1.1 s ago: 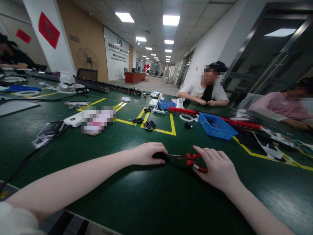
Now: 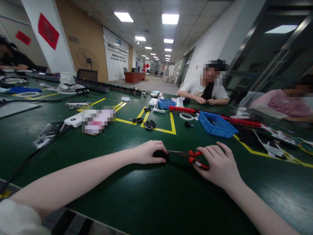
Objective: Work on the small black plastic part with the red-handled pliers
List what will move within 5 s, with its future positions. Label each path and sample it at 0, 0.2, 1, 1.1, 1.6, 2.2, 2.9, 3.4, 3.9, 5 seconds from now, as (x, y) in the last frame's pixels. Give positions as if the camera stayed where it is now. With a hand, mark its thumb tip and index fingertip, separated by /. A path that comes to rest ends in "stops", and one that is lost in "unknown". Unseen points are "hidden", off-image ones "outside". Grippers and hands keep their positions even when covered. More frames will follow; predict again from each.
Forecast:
red-handled needle-nose pliers: (191, 157) (190, 157) (190, 159) (190, 158) (190, 158) (188, 160) (188, 163) (188, 162) (188, 163) (188, 157)
left hand: (165, 163)/(168, 156) (165, 163)/(168, 156) (164, 161)/(168, 155) (164, 159)/(170, 155) (166, 165)/(168, 153) (162, 163)/(169, 157) (163, 171)/(166, 165) (164, 170)/(168, 165) (165, 170)/(169, 162) (165, 159)/(167, 152)
right hand: (195, 160)/(197, 151) (195, 161)/(195, 152) (195, 163)/(196, 153) (195, 163)/(196, 153) (195, 164)/(194, 155) (194, 164)/(192, 154) (193, 165)/(190, 155) (193, 165)/(190, 154) (193, 167)/(191, 156) (191, 163)/(192, 155)

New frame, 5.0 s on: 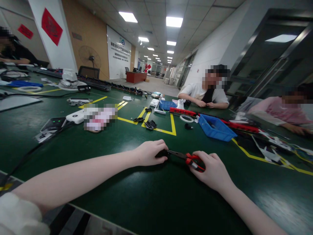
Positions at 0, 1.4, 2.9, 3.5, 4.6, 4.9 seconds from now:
red-handled needle-nose pliers: (188, 158) (192, 157) (188, 161) (189, 161) (192, 161) (195, 161)
small black plastic part: (162, 154) (161, 153) (162, 157) (163, 157) (165, 160) (165, 160)
left hand: (166, 160)/(168, 152) (164, 160)/(169, 154) (164, 164)/(167, 157) (165, 164)/(168, 158) (190, 158)/(190, 153) (201, 165)/(197, 159)
right hand: (191, 165)/(192, 157) (196, 162)/(196, 152) (192, 166)/(192, 155) (194, 167)/(193, 157) (198, 163)/(197, 151) (201, 163)/(199, 150)

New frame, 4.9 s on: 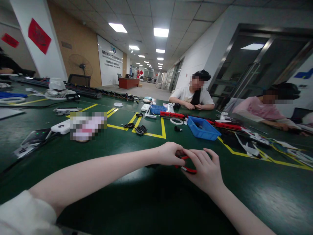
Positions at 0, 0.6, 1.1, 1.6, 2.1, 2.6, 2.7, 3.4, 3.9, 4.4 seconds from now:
red-handled needle-nose pliers: (180, 162) (180, 164) (182, 164) (184, 162) (180, 158) (179, 160) (177, 161) (173, 164) stops
small black plastic part: (152, 166) (152, 166) (152, 166) (152, 166) (152, 166) (149, 159) stops
left hand: (185, 165)/(182, 160) (186, 167)/(182, 161) (183, 164)/(185, 159) (191, 166)/(190, 157) (155, 148)/(156, 149) (152, 166)/(157, 158) (151, 166)/(157, 158) (152, 171)/(155, 161) (152, 170)/(155, 162) (153, 168)/(156, 162)
right hand: (186, 163)/(183, 151) (185, 165)/(182, 152) (185, 165)/(185, 149) (188, 163)/(187, 154) (185, 162)/(184, 151) (180, 164)/(180, 155) (176, 166)/(179, 156) (172, 170)/(176, 158) (171, 169)/(175, 157) (174, 168)/(176, 157)

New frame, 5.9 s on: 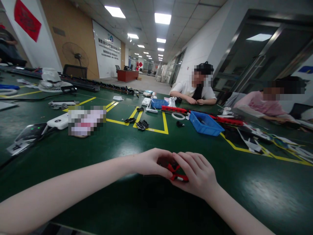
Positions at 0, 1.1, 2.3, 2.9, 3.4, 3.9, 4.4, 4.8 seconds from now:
red-handled needle-nose pliers: (172, 172) (175, 169) (178, 162) stops
left hand: (173, 178)/(181, 165) (168, 150)/(166, 145) (158, 171)/(160, 163) stops
right hand: (172, 172)/(171, 154) (176, 170)/(179, 156) (179, 165)/(181, 153) (180, 164)/(182, 154) (181, 165)/(183, 156) (180, 167)/(182, 159) (179, 167)/(181, 157) (180, 167)/(183, 156)

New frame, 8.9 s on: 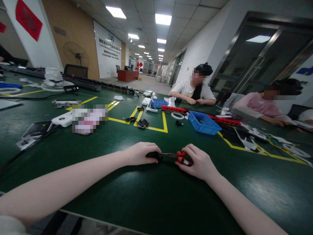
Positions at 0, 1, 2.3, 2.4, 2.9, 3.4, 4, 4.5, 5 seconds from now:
small black plastic part: (154, 155) (154, 156) (153, 149) (154, 149) (154, 152) (154, 153) stops
left hand: (156, 162)/(162, 155) (157, 160)/(161, 155) (158, 156)/(162, 147) (159, 155)/(161, 147) (157, 157)/(163, 150) (157, 159)/(162, 150) (157, 163)/(159, 156) stops

